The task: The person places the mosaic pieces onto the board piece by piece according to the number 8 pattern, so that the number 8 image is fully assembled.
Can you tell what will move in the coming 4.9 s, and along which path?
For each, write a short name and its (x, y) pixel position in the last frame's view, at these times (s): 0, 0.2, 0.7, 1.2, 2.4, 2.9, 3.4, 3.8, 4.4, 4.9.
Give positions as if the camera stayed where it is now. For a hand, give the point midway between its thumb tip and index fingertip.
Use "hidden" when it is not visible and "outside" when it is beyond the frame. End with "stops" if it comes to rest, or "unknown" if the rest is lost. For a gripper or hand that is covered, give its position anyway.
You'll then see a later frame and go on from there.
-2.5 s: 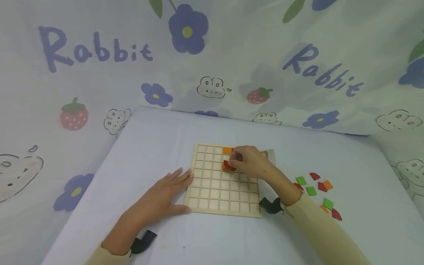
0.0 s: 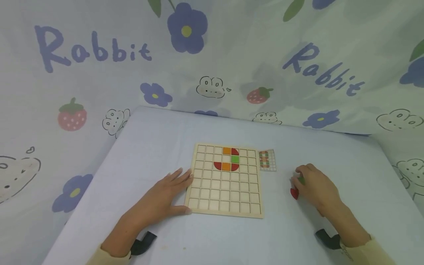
green square tile: (301, 180) (304, 180) (303, 182) (300, 179) (231, 157) (218, 157) stops
right hand: (289, 178) (297, 182) (300, 187) (298, 186) (228, 159) (214, 159) (214, 159) (223, 159) (275, 172) (301, 189)

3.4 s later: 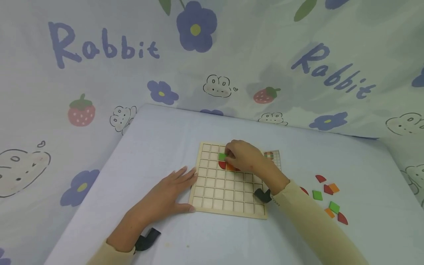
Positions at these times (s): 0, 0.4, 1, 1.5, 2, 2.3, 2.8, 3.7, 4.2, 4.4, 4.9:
red quarter-circle tile: (304, 190) (304, 190) (304, 190) (304, 190) (304, 190) (304, 190) (303, 189) (254, 155) (228, 145) (224, 147) (223, 150)
right hand: (219, 158) (228, 159) (281, 173) (307, 191) (304, 195) (298, 193) (298, 193) (251, 155) (223, 145) (219, 146) (216, 149)

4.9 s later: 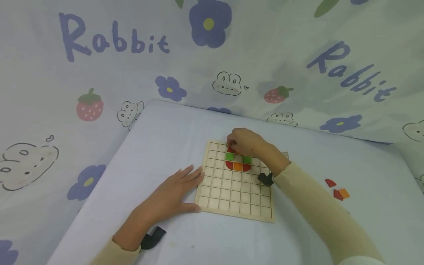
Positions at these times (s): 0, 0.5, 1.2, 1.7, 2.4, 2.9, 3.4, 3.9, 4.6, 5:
right hand: (223, 149) (228, 148) (286, 177) (320, 192) (336, 222) stops

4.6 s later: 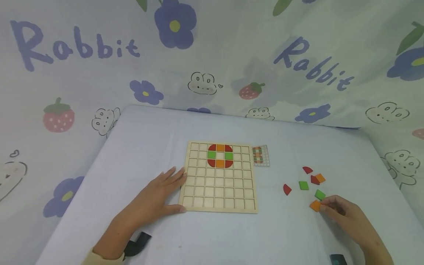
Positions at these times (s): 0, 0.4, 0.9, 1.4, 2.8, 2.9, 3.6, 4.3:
orange square tile: (316, 205) (315, 206) (315, 206) (314, 206) (234, 172) (229, 171) (219, 172) (218, 172)
right hand: (315, 206) (314, 206) (314, 206) (314, 206) (233, 173) (228, 172) (217, 172) (216, 172)

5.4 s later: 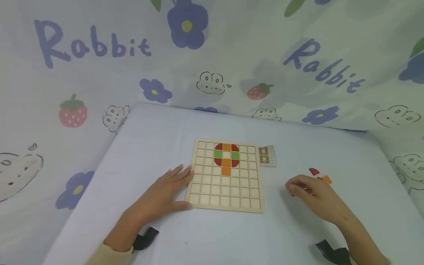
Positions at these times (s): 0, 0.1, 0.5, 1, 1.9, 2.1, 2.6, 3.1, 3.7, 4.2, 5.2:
red quarter-circle tile: (330, 212) (330, 212) (330, 212) (329, 209) (330, 209) (329, 211) (318, 206) (282, 185) (247, 169) (235, 170) (234, 171)
right hand: (281, 188) (289, 192) (318, 200) (323, 213) (324, 215) (325, 215) (315, 207) (278, 188) (243, 170) (231, 169) (230, 171)

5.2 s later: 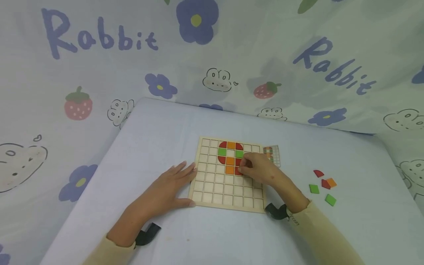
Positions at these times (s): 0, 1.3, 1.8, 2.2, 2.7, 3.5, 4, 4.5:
right hand: (234, 170) (238, 183) (245, 182) (269, 189) (302, 187) (312, 191) stops

